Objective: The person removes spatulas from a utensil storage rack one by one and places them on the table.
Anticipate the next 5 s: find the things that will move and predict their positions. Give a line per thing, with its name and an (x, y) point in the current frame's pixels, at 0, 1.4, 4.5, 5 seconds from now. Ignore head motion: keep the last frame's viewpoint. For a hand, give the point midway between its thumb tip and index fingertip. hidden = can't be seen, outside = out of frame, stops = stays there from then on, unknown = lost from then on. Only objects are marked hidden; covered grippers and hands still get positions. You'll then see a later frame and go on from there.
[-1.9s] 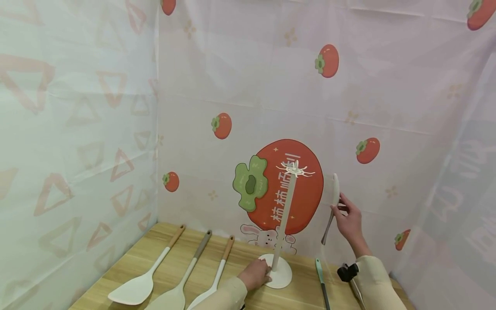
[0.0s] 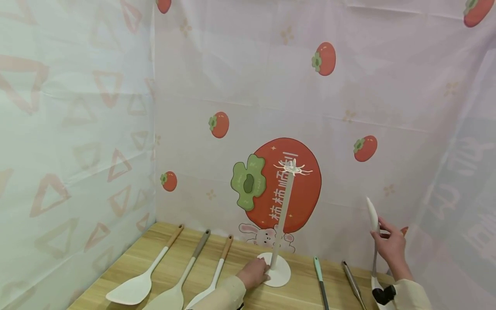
white spatula with metal shaft and white handle: (376, 241) (391, 254) hidden hidden
right hand: (375, 225) (391, 252) unknown

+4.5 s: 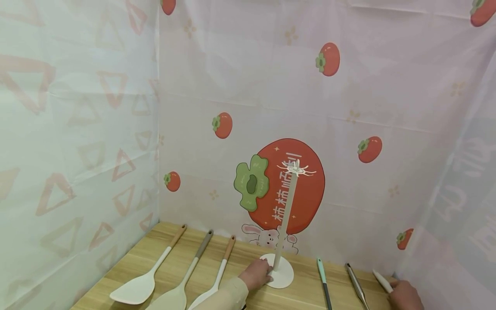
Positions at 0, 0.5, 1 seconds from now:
left hand: (268, 281) (268, 280) (267, 268)

